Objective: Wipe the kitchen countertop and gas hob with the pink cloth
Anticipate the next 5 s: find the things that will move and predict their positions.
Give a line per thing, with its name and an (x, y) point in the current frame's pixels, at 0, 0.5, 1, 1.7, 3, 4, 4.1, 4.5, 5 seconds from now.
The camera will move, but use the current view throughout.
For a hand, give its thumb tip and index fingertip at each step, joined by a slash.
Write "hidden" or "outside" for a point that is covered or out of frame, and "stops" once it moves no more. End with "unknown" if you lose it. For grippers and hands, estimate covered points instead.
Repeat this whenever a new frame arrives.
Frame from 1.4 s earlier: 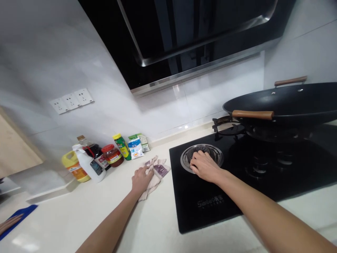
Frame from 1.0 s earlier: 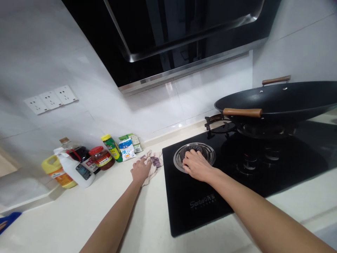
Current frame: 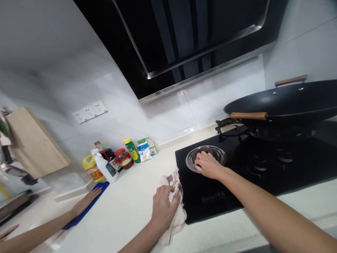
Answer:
pink cloth with purple print: (174, 206) (176, 207) (174, 207) (169, 208) (178, 206) (188, 183) (190, 175) (182, 188) (187, 173)
left hand: (175, 196)/(176, 192) (179, 198)/(179, 195) (181, 200)/(179, 195) (154, 174)/(161, 180) (164, 181)/(165, 184) (167, 186)/(168, 188) (168, 186)/(169, 188) (169, 187)/(170, 188) (171, 189)/(172, 187)
right hand: (196, 166)/(197, 168) (196, 166)/(199, 169) (198, 169)/(199, 171) (164, 232)/(161, 219) (176, 225)/(168, 209) (185, 188)/(181, 177) (187, 178)/(186, 169) (182, 207)/(172, 193) (185, 182)/(182, 171)

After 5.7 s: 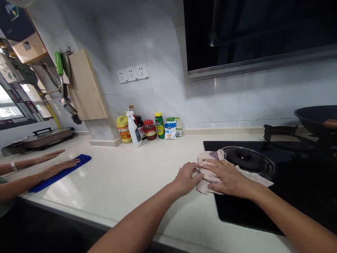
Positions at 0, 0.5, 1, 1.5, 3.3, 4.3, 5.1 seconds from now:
pink cloth with purple print: (214, 173) (216, 167) (210, 155) (210, 164) hidden (200, 189) hidden
left hand: (202, 176)/(202, 169) (205, 180)/(203, 173) (205, 185)/(203, 173) (200, 172)/(198, 163) (200, 168)/(197, 163) (178, 169)/(176, 166) (170, 165)/(171, 162)
right hand: (211, 184)/(202, 167) (209, 175)/(206, 162) (203, 160)/(202, 150) (206, 172)/(202, 162) unknown

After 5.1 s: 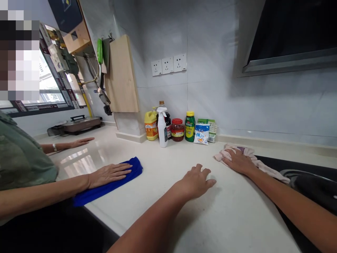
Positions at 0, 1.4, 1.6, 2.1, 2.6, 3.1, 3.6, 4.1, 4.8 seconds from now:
pink cloth with purple print: hidden (236, 202) (235, 174) (239, 163) (256, 243) (241, 189) (226, 187) (210, 186) outside
left hand: (216, 181)/(212, 174) (218, 177)/(214, 176) (220, 181)/(215, 178) (220, 183)/(215, 174) (220, 182)/(214, 175) (220, 181)/(214, 175) (219, 177)/(211, 168) (206, 165)/(203, 163) (212, 179)/(207, 174)

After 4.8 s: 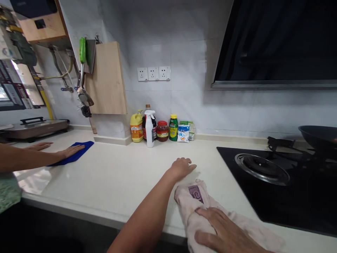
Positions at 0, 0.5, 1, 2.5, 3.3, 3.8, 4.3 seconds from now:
pink cloth with purple print: (203, 214) hidden hidden (330, 247) outside (307, 235) (206, 225)
left hand: (196, 166)/(191, 164) (197, 168)/(192, 166) (205, 172)/(202, 167) outside/(327, 237) outside outside/(332, 243) outside/(217, 228)

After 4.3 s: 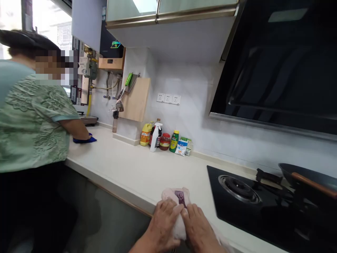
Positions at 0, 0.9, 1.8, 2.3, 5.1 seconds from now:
pink cloth with purple print: (177, 209) (169, 201) (232, 217) (226, 209) (180, 207)
left hand: (176, 236)/(183, 209) (155, 214)/(164, 196) (239, 216)/(230, 206) (225, 205)/(224, 195) (188, 220)/(186, 206)
right hand: (189, 226)/(178, 209) (175, 231)/(173, 199) (252, 214)/(242, 208) (246, 220)/(239, 213) (194, 219)/(188, 210)

